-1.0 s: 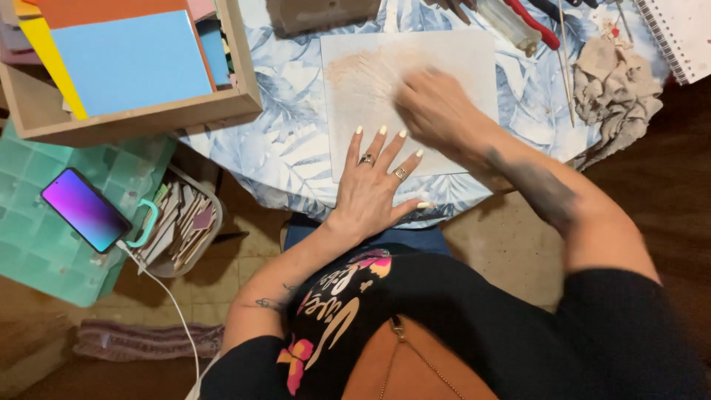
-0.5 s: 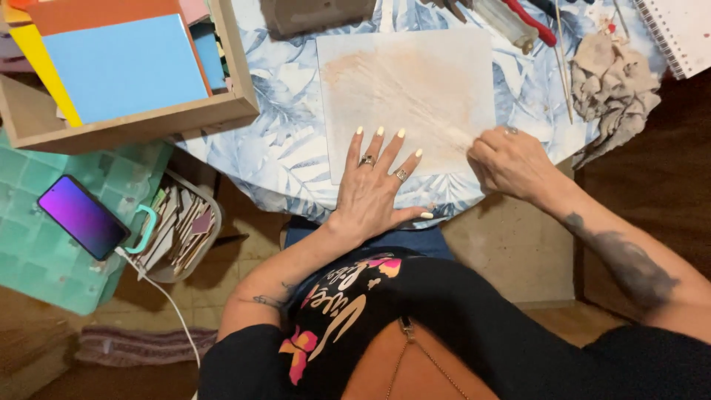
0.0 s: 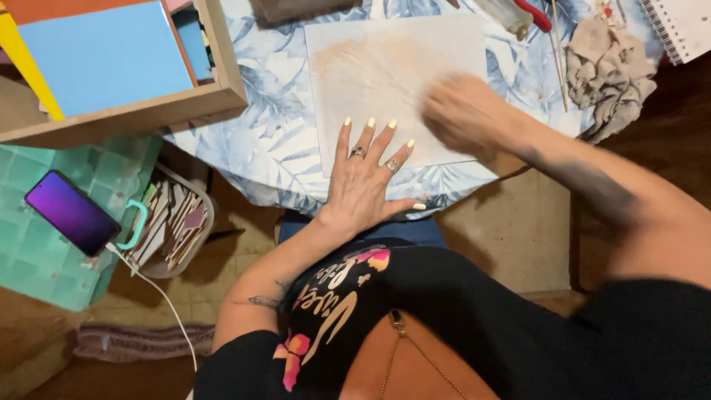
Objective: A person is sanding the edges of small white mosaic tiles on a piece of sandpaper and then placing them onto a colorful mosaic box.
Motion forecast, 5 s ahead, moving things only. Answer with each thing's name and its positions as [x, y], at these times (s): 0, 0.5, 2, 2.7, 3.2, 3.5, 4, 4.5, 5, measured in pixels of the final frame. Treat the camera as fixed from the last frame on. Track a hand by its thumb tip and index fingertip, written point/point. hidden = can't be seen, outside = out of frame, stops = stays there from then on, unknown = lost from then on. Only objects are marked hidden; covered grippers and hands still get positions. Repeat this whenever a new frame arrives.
small yellow-green mosaic tile: hidden [432, 135] hidden hidden [449, 138] [427, 137] [427, 143] stops
left hand: [421, 204]/[411, 145] [416, 152]/[425, 119] [421, 188]/[412, 137] [425, 194]/[411, 138] [424, 157]/[424, 124] [415, 152]/[430, 125] [421, 138]/[434, 131] [416, 152]/[427, 133] [418, 154]/[423, 135]
right hand: [423, 113]/[440, 119] [440, 129]/[434, 145] [352, 55]/[363, 61] [360, 58]/[371, 63] [458, 139]/[454, 149] [433, 131]/[425, 151] [435, 135]/[425, 156] [433, 135]/[421, 154] [438, 135]/[428, 161]

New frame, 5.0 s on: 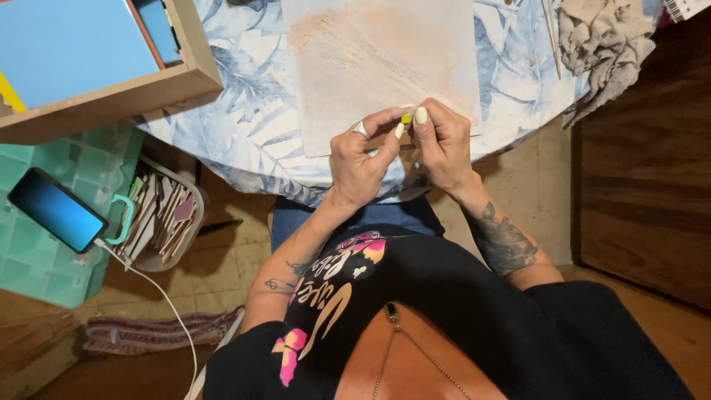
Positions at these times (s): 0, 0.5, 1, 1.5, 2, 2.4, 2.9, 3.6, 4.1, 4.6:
small yellow-green mosaic tile: [407, 118] [405, 119] [409, 112] [412, 106] [416, 99] [362, 18] [353, 8] hidden hidden [393, 114]
left hand: [399, 130]/[403, 109] [401, 130]/[403, 110] [404, 150]/[398, 115] [405, 163]/[393, 117] [403, 117]/[404, 80] [349, 40]/[356, 9] [343, 28]/outside [385, 155]/[391, 118] [390, 160]/[390, 123] [382, 127]/[396, 96]
right hand: [419, 107]/[411, 137] [409, 111]/[408, 136] [440, 110]/[452, 115] [355, 45]/[365, 48] [423, 91]/[421, 105] [371, 5]/[375, 47] [359, 3]/[368, 28] [361, 55]/[374, 65] [462, 121]/[469, 128] [400, 109]/[398, 128]

